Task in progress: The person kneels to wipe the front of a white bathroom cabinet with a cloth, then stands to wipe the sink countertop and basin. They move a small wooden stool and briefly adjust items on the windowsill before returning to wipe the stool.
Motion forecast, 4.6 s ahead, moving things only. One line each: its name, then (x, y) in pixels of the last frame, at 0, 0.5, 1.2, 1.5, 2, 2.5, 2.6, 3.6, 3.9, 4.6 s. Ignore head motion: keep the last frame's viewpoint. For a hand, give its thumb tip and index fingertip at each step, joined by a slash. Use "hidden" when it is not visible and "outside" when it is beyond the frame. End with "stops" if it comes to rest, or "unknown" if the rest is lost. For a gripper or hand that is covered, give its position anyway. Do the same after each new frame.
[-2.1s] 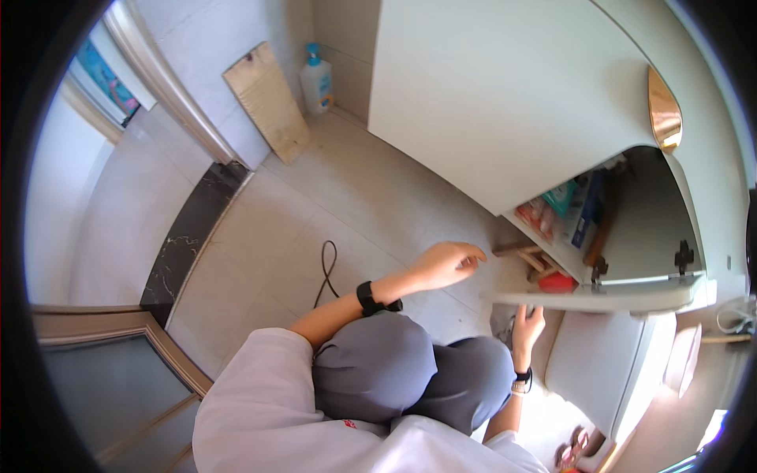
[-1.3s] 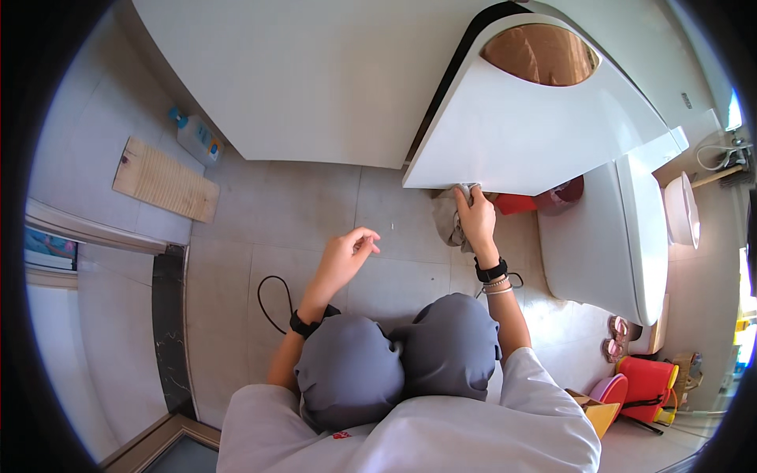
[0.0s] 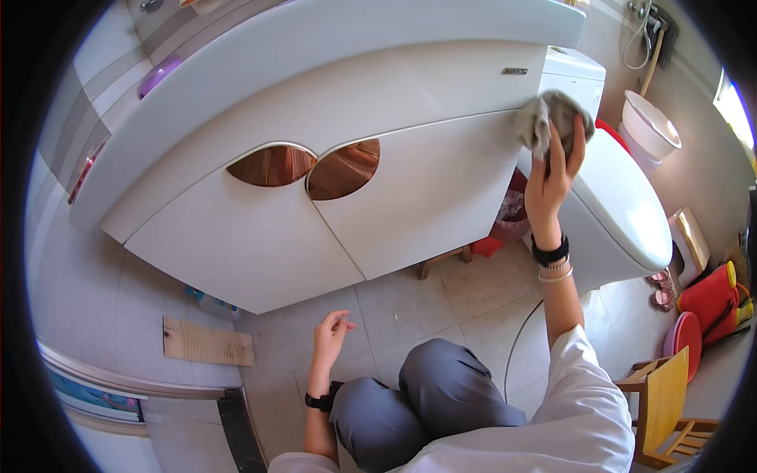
grey cleaning cloth: (552, 122) (515, 112) (390, 139) (390, 205) (364, 142) (272, 160) (302, 158) (433, 156) (391, 234) (440, 195)
left hand: (343, 320)/(347, 313) (341, 315)/(346, 309) (337, 317)/(341, 312) (338, 320)/(341, 315) (335, 325)/(339, 319) (339, 331)/(344, 325) (338, 334)/(343, 328) (343, 340)/(348, 334) (341, 341)/(348, 336) (337, 344)/(344, 339)
right hand: (542, 151)/(545, 123) (490, 138)/(489, 113) (379, 164)/(354, 145) (372, 237)/(350, 231) (356, 175)/(319, 158) (256, 201)/(217, 190) (291, 196)/(251, 179) (405, 179)/(387, 155) (377, 252)/(352, 246) (424, 207)/(406, 196)

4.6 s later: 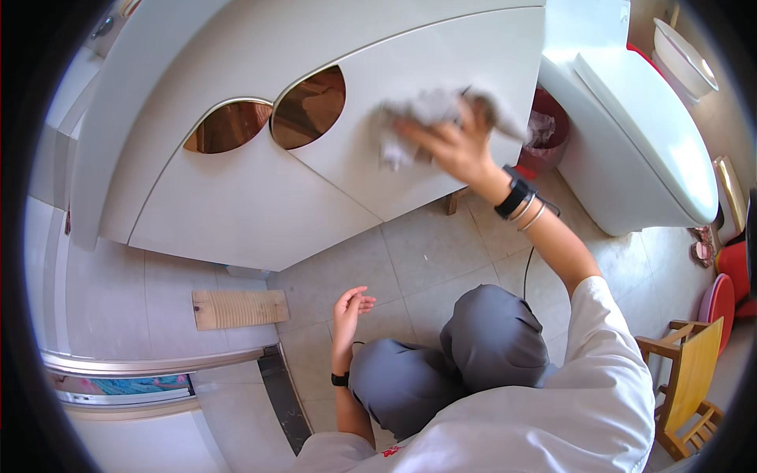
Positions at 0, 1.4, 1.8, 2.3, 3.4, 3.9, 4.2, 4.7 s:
grey cleaning cloth: (444, 121) (522, 47) (517, 125) (510, 124) (361, 220) (250, 198) (182, 205) (325, 244)
left hand: (358, 293)/(366, 288) (359, 292)/(364, 285) (358, 290)/(365, 285) (356, 294)/(364, 287) (339, 307)/(346, 299) (315, 312)/(321, 304) (315, 312)/(321, 303) (305, 317)/(309, 308)
right hand: (428, 136)/(401, 126) (517, 24)/outside (510, 137)/(516, 114) (506, 140)/(506, 116) (350, 237)/(334, 232) (260, 216)/(223, 218) (187, 225)/(153, 229) (322, 257)/(308, 255)

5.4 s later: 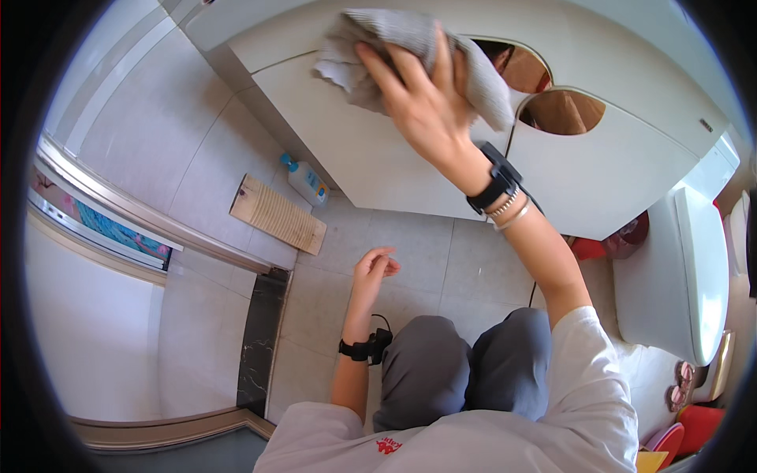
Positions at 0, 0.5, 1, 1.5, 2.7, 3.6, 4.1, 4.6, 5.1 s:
grey cleaning cloth: (408, 61) (434, 104) (481, 230) (629, 227) (724, 164) (731, 180) (729, 205) (735, 200) (729, 198)
left hand: (384, 256)/(392, 249) (390, 256)/(398, 249) (391, 226)/(399, 220) (389, 90)/(387, 59) unknown
right hand: (397, 85)/(368, 50) (421, 127)/(383, 100) (459, 243)/(453, 236) (655, 217)/(649, 196) unknown

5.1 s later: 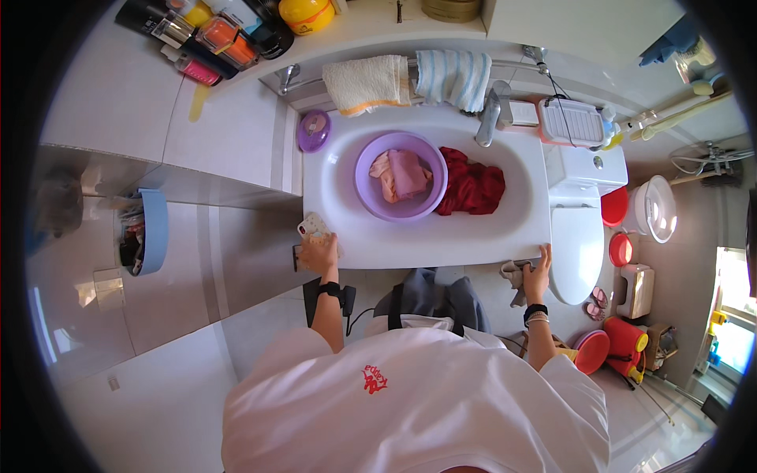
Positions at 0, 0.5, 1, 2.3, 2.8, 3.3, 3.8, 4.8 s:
grey cleaning cloth: (515, 279) (515, 282) (515, 281) (512, 279) (514, 278) (515, 276) (543, 260) (526, 183)
left hand: (335, 236)/(306, 238) (334, 238)/(301, 243) (332, 238)/(301, 244) (332, 240)/(300, 245) (333, 240)/(301, 245) (333, 240)/(301, 245) (333, 238)/(299, 245) (402, 240)/(399, 226)
right hand: (530, 266)/(542, 246) (530, 268)/(542, 248) (531, 269)/(543, 248) (530, 267)/(542, 248) (530, 266)/(544, 247) (531, 266)/(543, 247) (561, 250)/(565, 249) (522, 190)/(531, 167)

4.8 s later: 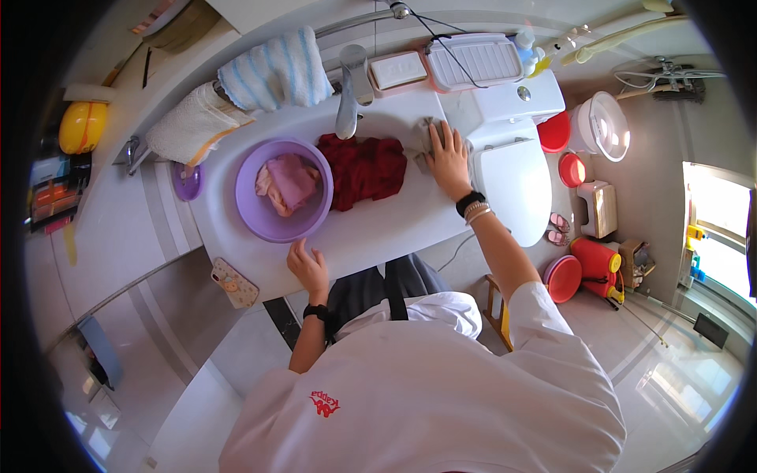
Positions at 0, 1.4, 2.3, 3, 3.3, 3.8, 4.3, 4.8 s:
grey cleaning cloth: (431, 147) (439, 192) (408, 113) (448, 165) (457, 188) (457, 176) (455, 171) (438, 132)
right hand: (429, 155)/(433, 126) (446, 201)/(452, 174) (413, 119)/(418, 93) (449, 161)/(461, 152) (461, 188)/(471, 180) (460, 171)/(472, 162) (458, 168)/(472, 154) (442, 137)/(438, 113)

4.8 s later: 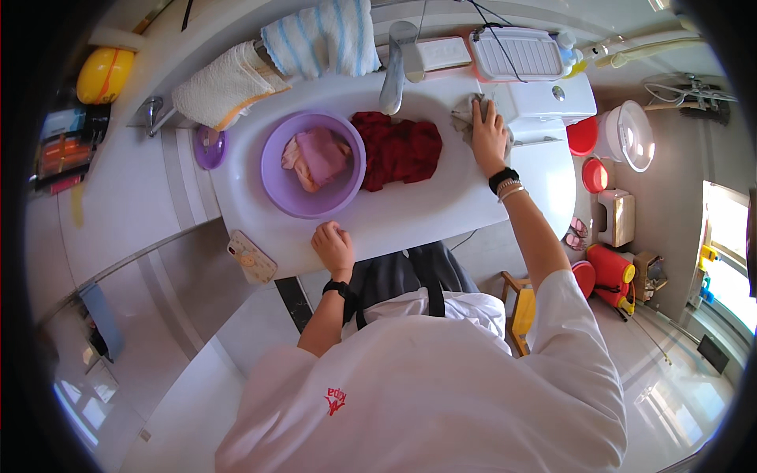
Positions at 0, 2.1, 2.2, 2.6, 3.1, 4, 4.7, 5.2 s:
grey cleaning cloth: (475, 121) (415, 235) (409, 237) (466, 214) (401, 221) (500, 214) (351, 258) (456, 226)
left hand: (338, 230)/(335, 225) (336, 229)/(332, 224) (334, 231)/(331, 227) (312, 251)/(314, 248) (292, 250)/(294, 246) (295, 249)/(299, 245) (307, 239)/(310, 233) (326, 236)/(331, 230)
right hand: (479, 127)/(476, 102) (400, 251)/(383, 234) (396, 252)/(380, 236) (451, 214)/(448, 197) (375, 222)/(374, 214) (504, 219)/(514, 203) (332, 269)/(322, 257) (454, 233)/(447, 213)

